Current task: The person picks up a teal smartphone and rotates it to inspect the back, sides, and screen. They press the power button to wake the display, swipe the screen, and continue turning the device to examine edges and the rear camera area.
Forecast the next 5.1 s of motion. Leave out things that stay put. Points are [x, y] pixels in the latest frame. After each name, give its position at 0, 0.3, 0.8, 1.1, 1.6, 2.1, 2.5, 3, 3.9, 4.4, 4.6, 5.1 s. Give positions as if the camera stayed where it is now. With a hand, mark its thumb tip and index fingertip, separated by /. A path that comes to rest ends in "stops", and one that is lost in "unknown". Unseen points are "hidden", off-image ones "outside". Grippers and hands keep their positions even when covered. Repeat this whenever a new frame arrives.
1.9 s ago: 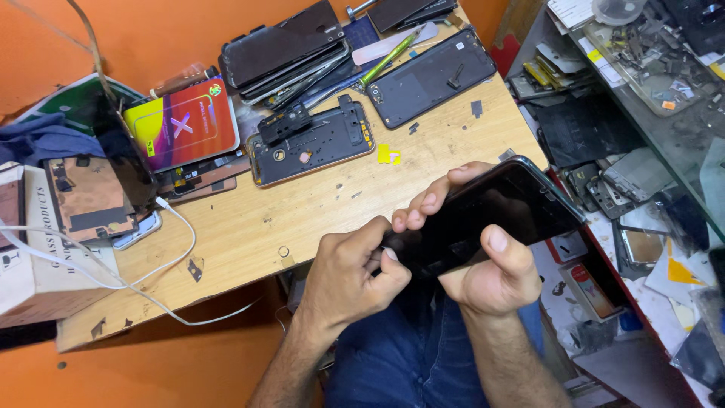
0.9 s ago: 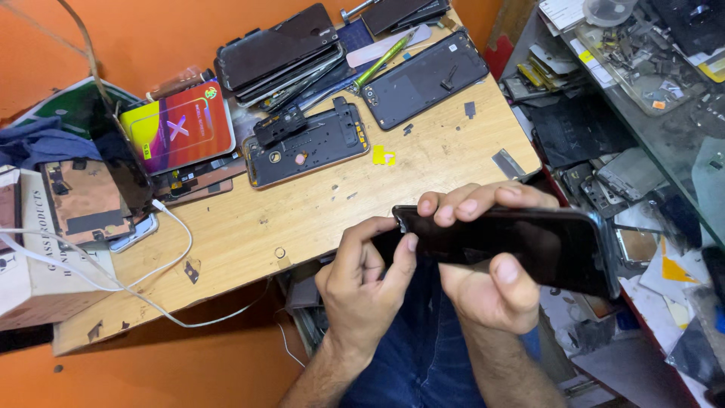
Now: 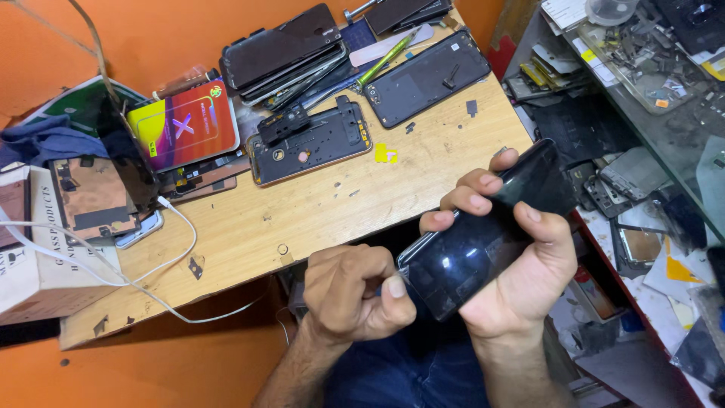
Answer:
teal smartphone: [487, 230] [469, 246] [457, 257] [450, 261] [486, 230] [490, 229] [449, 219] [353, 231] [391, 188] [385, 194] stops
left hand: [397, 268]/[384, 264] [382, 279]/[366, 273] [373, 293]/[353, 284] [366, 271]/[354, 285] [344, 280]/[357, 280] [376, 272]/[390, 270] [425, 304]/[409, 280] [264, 220]/[286, 231] [368, 186]/[352, 178] [360, 193]/[338, 194] [356, 183]/[334, 188] [355, 182]/[338, 184]
right hand: [526, 214]/[511, 170] [499, 226]/[484, 174] [482, 239]/[473, 189] [475, 242]/[462, 191] [529, 180]/[474, 195] [546, 164]/[417, 174] [509, 164]/[450, 168] [440, 220]/[389, 193] [433, 194]/[380, 177] [426, 224]/[376, 182] [427, 222]/[377, 178] [439, 215]/[376, 178]

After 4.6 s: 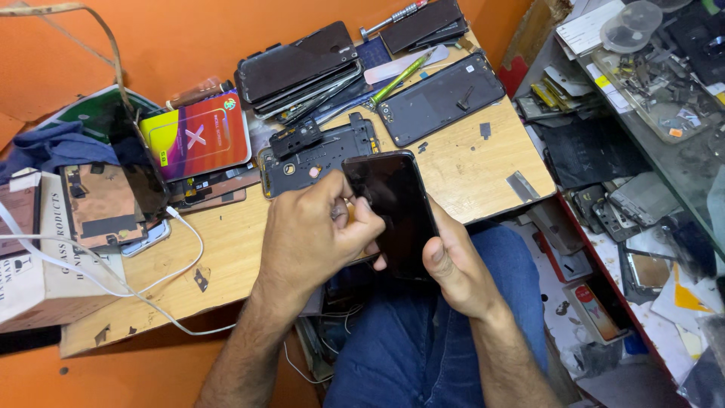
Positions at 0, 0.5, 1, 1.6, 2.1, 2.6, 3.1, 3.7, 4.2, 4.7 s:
teal smartphone: [394, 213] [397, 213] [399, 210] [401, 211] [394, 235] [388, 256] [407, 227] [405, 214] [402, 210] [416, 208]
left hand: [365, 201]/[344, 205] [365, 200]/[348, 201] [377, 201]/[366, 187] [355, 179]/[343, 178] [330, 173]/[325, 172] [300, 143]/[297, 143] [279, 207]/[297, 211] [292, 218]/[312, 225] [378, 175]/[380, 133] [391, 172]/[391, 156]
right hand: [439, 247]/[386, 196] [451, 240]/[386, 196] [439, 253]/[389, 189] [458, 231]/[385, 189] [422, 232]/[377, 208] [418, 255]/[370, 232] [418, 252]/[393, 203] [407, 234]/[392, 190] [395, 230]/[389, 199] [407, 227]/[405, 201]

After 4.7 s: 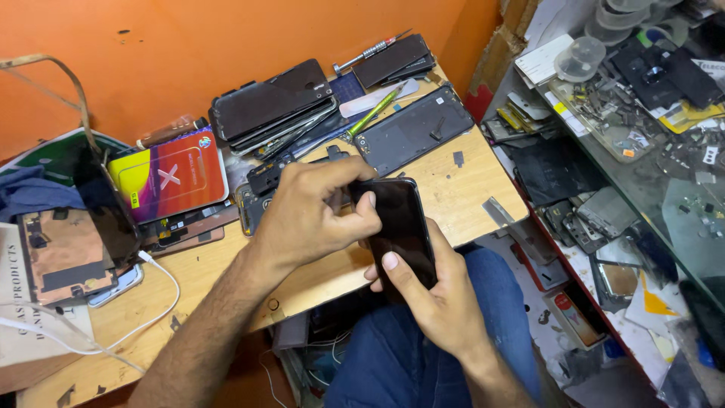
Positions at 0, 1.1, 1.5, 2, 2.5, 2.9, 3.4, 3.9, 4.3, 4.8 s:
teal smartphone: [397, 236] [404, 257] [408, 258] [415, 242] [400, 255] [393, 262] [418, 298] [413, 262] stops
left hand: [370, 203]/[369, 187] [370, 227]/[373, 212] [374, 222]/[376, 204] [391, 223]/[380, 204] [380, 221]/[361, 211] [357, 207]/[334, 198] [335, 204]/[335, 178] [359, 219]/[365, 197] [361, 222]/[365, 210] [367, 211]/[364, 206]
right hand: [389, 255]/[385, 228] [394, 278]/[398, 240] [400, 277]/[406, 233] [406, 269]/[425, 225] [395, 281]/[412, 235] [407, 279]/[389, 246] [407, 296]/[402, 284] [424, 276]/[398, 247] [399, 286]/[409, 229] [402, 292]/[396, 237]

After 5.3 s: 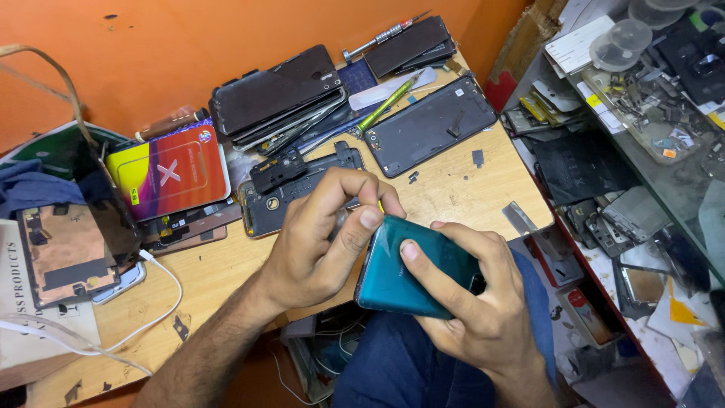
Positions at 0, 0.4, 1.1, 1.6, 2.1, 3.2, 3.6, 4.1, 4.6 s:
teal smartphone: [417, 269] [410, 272] [417, 306] [462, 255] [442, 253] [430, 261] stops
left hand: [373, 212]/[374, 206] [373, 207]/[374, 201] [345, 171]/[344, 159] [353, 184]/[355, 222] [409, 220]/[405, 210] [396, 238]/[393, 232] [397, 244]/[385, 231] stops
right hand: [409, 298]/[405, 250] [408, 296]/[397, 256] [398, 310]/[406, 278] [491, 258]/[420, 230] [432, 273]/[421, 221] [410, 299]/[406, 242] [416, 300]/[405, 243] [420, 298]/[418, 238] [418, 300]/[406, 239]

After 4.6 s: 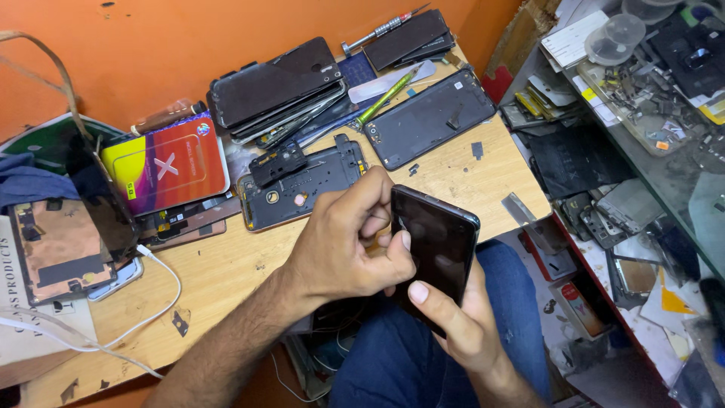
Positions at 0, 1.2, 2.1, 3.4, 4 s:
teal smartphone: [433, 253] [447, 263] [499, 295] [455, 268] [442, 274]
left hand: [400, 237]/[381, 220] [383, 206]/[379, 211] [386, 216]/[396, 203] [415, 207]/[416, 190] [364, 184]/[353, 178]
right hand: [419, 291]/[406, 231] [456, 271]/[416, 231] [499, 283]/[491, 298] [440, 241]/[387, 263] [427, 244]/[378, 289]

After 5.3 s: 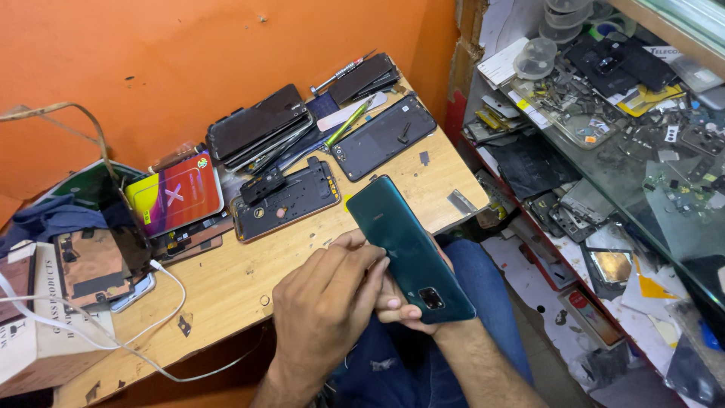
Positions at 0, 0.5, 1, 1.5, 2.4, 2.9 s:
teal smartphone: [410, 249] [403, 265] [413, 255] [412, 266] [412, 261] [407, 278]
left hand: [383, 266]/[374, 251] [383, 273]/[370, 260] [384, 272]/[380, 251] [388, 282]/[385, 264] [389, 274]/[380, 257] [392, 287]/[377, 263]
right hand: [417, 224]/[358, 234] [403, 232]/[344, 253] [406, 220]/[334, 236] [402, 231]/[339, 241] [402, 226]/[337, 239] [414, 236]/[341, 248]

